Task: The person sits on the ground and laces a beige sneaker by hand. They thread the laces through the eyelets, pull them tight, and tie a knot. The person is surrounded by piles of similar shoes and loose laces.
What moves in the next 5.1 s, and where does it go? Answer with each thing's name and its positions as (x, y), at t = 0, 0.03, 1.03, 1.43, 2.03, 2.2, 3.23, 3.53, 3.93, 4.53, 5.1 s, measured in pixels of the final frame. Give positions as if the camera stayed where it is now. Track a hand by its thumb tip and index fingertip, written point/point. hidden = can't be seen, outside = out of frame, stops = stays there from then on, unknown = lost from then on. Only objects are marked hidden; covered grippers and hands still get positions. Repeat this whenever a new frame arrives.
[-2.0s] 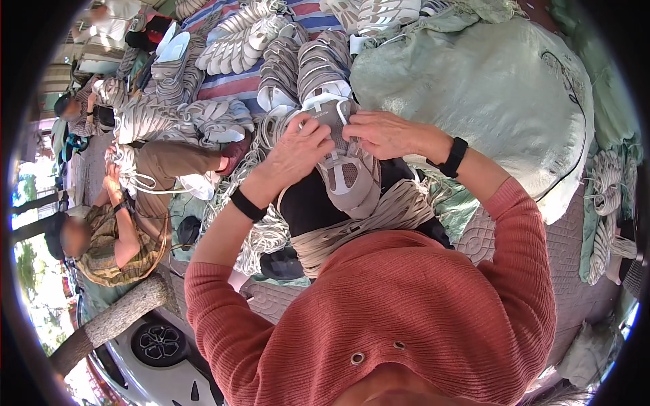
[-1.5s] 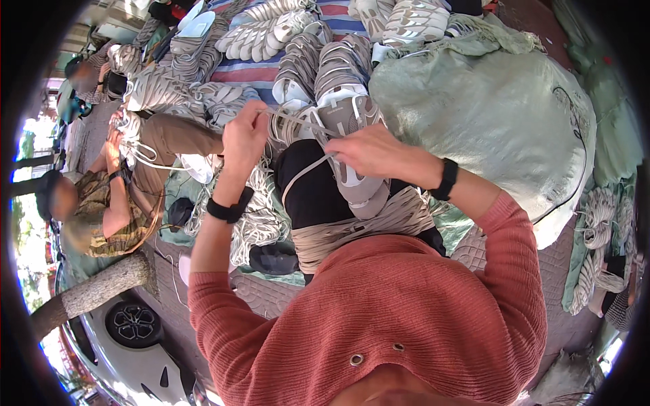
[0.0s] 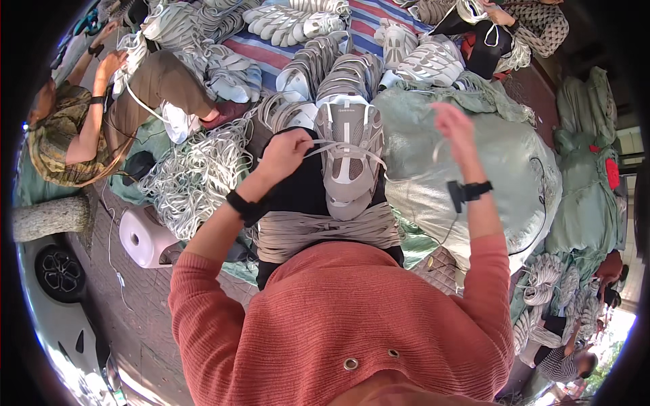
beige flat shoelace: (347, 148) (348, 148) (337, 152) (335, 153) (358, 146) (360, 147) (352, 154) (350, 152) (350, 152) (353, 150) (364, 151)
left hand: (309, 142)/(309, 142) (313, 143)/(312, 143) (326, 147)/(323, 149) (324, 149)/(319, 146) (317, 145)/(314, 138) (321, 142)/(327, 135) (333, 148)/(338, 138) (329, 150)/(332, 142) (327, 150)/(329, 138) (329, 151)/(332, 139) (348, 137)/(348, 131)
right hand: (459, 120)/(452, 114) (435, 116)/(427, 112) (343, 145)/(335, 142) (337, 143)/(331, 143) (512, 101)/(509, 86) (553, 145)/(562, 133) (356, 150)/(358, 143) (353, 145)/(358, 140) (353, 147)/(361, 142) (356, 113)/(361, 120) (389, 139)/(379, 140)

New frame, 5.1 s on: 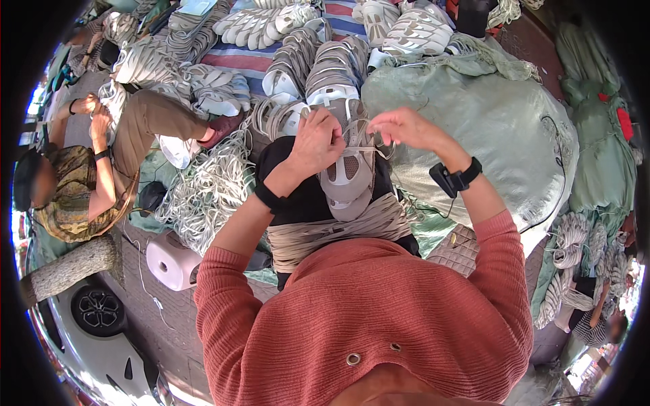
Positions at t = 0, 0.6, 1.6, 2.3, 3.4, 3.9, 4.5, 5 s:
beige flat shoelace: (355, 147) (332, 151) (345, 140) (298, 153) (336, 146) (339, 148) (332, 142) (308, 144)
left hand: (336, 136)/(334, 131) (197, 187)/(193, 181) (339, 144)/(347, 136) (58, 136)/(54, 144) (317, 134)/(317, 124) (330, 132)/(324, 126) (306, 122)/(300, 117) (221, 97)/(226, 123)
right hand: (379, 129)/(369, 131) (363, 142)/(365, 143) (356, 147)/(357, 124) (361, 141)/(362, 135) (355, 147)/(356, 143) (361, 145)/(361, 138) (359, 147)/(363, 142) (319, 153)/(316, 144)

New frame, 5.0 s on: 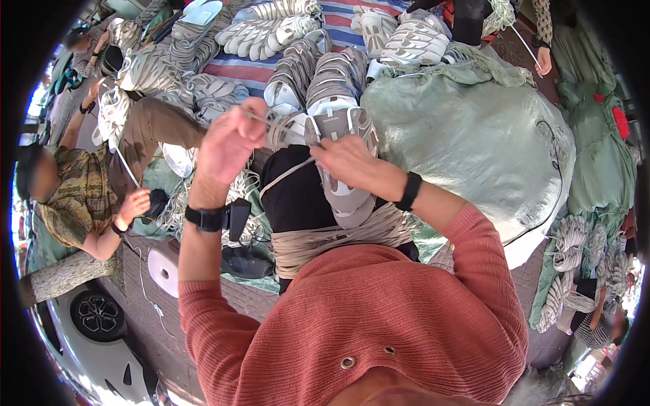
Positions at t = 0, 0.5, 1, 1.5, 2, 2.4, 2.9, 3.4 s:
beige flat shoelace: (310, 154) (333, 155) (346, 153) (340, 155) (338, 155) (365, 116) (338, 29) (365, 33)
left hand: (228, 108)/(232, 134) (100, 227)/(101, 216) (173, 195)/(172, 184) (311, 158)/(309, 156) (285, 139)/(287, 141) unknown
right hand: (320, 163)/(317, 154) (541, 69)/(536, 60) (559, 161)/(558, 158) (350, 122)/(344, 119) (345, 88)/(340, 98) unknown

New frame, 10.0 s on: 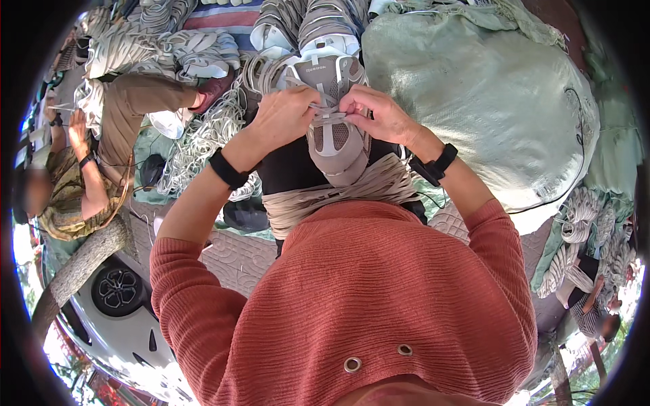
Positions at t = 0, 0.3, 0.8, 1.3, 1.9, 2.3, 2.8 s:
left hand: (313, 110)/(313, 103) (316, 105)/(311, 101) (318, 107)/(309, 105) (303, 107)/(296, 102) (314, 120)/(315, 113) (305, 127)/(303, 115) (302, 115)/(304, 108)

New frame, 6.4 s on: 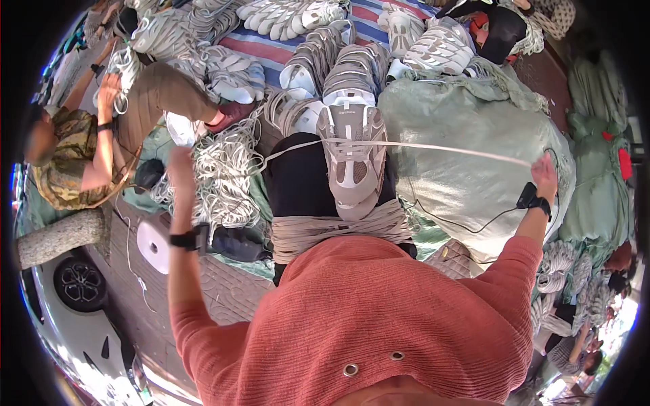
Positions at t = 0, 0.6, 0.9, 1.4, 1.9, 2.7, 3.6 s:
beige flat shoelace: (355, 144) (346, 145) (341, 150) (348, 148) (351, 143) (355, 146) (354, 148)
left hand: (186, 153)/(186, 149) (322, 146)/(320, 148) (327, 146)/(319, 155) (324, 154)/(319, 145) (325, 151)/(324, 141) (328, 112)/(328, 111) (344, 134)/(345, 128)
right hand: (548, 158)/(546, 152) (355, 128)/(345, 128) (345, 140)/(335, 139) (352, 123)/(346, 124) (527, 97)/(525, 84) (381, 125)/(377, 136) (366, 148)/(371, 151)

